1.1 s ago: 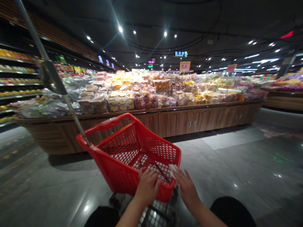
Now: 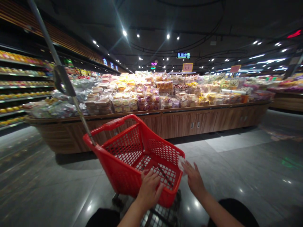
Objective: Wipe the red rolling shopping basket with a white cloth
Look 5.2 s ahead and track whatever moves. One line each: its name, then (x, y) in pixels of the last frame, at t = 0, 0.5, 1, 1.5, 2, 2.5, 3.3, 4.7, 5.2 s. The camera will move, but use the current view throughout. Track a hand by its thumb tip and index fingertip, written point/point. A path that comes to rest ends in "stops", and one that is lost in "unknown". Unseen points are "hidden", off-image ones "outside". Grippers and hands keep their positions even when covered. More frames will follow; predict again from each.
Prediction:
red rolling shopping basket: (140, 162) (138, 162) (138, 162) (142, 159) (146, 157) (144, 160) (144, 160) (148, 161) (148, 160)
white cloth: (181, 164) (174, 170) (175, 169) (176, 173) (170, 178) (169, 181) (173, 169) (170, 185) (168, 151)
left hand: (161, 184)/(160, 187) (162, 186)/(161, 181) (171, 190)/(168, 195) (168, 194)/(165, 199) (159, 193)/(157, 197) (150, 201)/(147, 205) (166, 189)/(162, 193) (157, 199)/(151, 204) (152, 202)/(146, 205)
right hand: (191, 175)/(180, 164) (178, 176)/(171, 169) (181, 176)/(173, 170) (182, 179)/(173, 172) (177, 185)/(168, 178) (173, 189)/(165, 182) (175, 175)/(172, 174) (172, 188)/(168, 191) (174, 158)/(168, 153)

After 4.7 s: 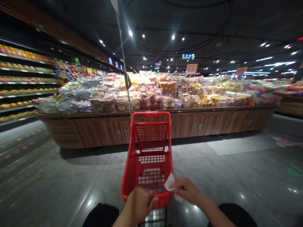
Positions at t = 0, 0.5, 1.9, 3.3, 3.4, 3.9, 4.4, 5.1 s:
red rolling shopping basket: (150, 159) (149, 158) (146, 158) (156, 157) stops
white cloth: (170, 183) (170, 150) (160, 179) (163, 164) (169, 157) (173, 153) (180, 142) (178, 145)
left hand: (157, 196)/(151, 201) (152, 199)/(146, 202) (160, 193)/(158, 198) (152, 184)/(151, 187) (151, 184)/(150, 187) (149, 184)/(149, 187) (147, 183)/(146, 187) (146, 184)/(145, 186)
right hand: (172, 187)/(168, 189) (175, 158)/(169, 153) (163, 191)/(157, 183) (168, 172)/(161, 166) (173, 164)/(167, 160) (178, 161)/(171, 156) (183, 149)/(177, 145) (184, 147)/(179, 143)

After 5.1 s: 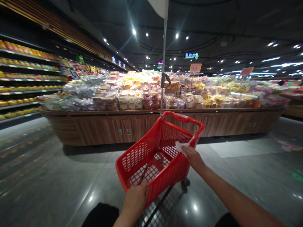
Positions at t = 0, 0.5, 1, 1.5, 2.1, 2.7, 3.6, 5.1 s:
red rolling shopping basket: (159, 158) (158, 157) (159, 157) (158, 157) (156, 159) (150, 160) (149, 159) (148, 156)
white cloth: (181, 147) (164, 163) (160, 167) (163, 163) (176, 149) (163, 155) (185, 146) (191, 149)
left hand: (147, 186)/(146, 188) (147, 186)/(145, 189) (150, 186)/(146, 188) (147, 187)/(145, 188) (142, 185)/(140, 188) (153, 167)/(150, 166) (146, 165)/(142, 170) (167, 153)/(164, 157)
right hand: (187, 149)/(182, 144) (172, 169)/(165, 163) (165, 175)/(159, 170) (166, 173)/(160, 167) (179, 158)/(173, 152) (164, 164)/(158, 157) (194, 152)/(185, 148) (189, 152)/(189, 151)

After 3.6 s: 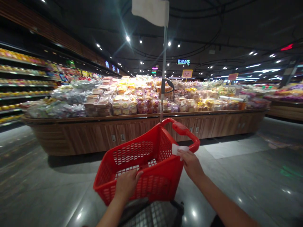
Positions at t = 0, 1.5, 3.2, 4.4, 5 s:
red rolling shopping basket: (143, 165) (142, 162) (135, 167) stops
white cloth: (178, 150) (184, 152) (176, 144) (188, 156) (175, 152)
left hand: (140, 172)/(136, 178) (162, 157)/(159, 162) (153, 163)/(147, 166) (150, 165)/(144, 170) (142, 168)/(137, 173)
right hand: (187, 156)/(178, 152) (183, 155)/(182, 154) (179, 139)/(180, 142) (189, 156)/(188, 152) (178, 154)/(175, 156)

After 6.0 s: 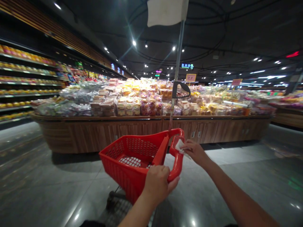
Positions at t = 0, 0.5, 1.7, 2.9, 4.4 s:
red rolling shopping basket: (142, 162) (140, 162) (141, 163) (147, 161) (151, 158)
white cloth: (180, 146) (163, 150) (174, 138) (176, 161) (176, 152)
left hand: (176, 178)/(168, 178) (175, 178)/(167, 179) (171, 184)/(162, 185) (155, 185)/(148, 186) (159, 169)/(153, 163)
right hand: (183, 151)/(179, 151) (169, 152)/(169, 156) (177, 138)/(174, 140) (179, 162)/(177, 157) (180, 156)/(177, 154)

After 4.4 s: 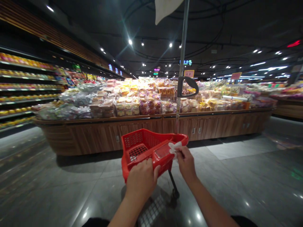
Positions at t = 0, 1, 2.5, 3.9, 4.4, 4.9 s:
white cloth: (174, 148) (174, 146) (186, 146) (185, 147) (179, 149) (181, 154)
left hand: (158, 166)/(152, 161) (148, 171)/(143, 166) (144, 170)/(139, 161) (133, 168)/(131, 161) (130, 167)/(129, 157) (150, 175)/(153, 160)
right hand: (178, 152)/(175, 151) (177, 146)/(174, 149) (189, 149)/(182, 145) (189, 149)/(185, 145) (184, 155)/(181, 152) (184, 157)/(180, 153)

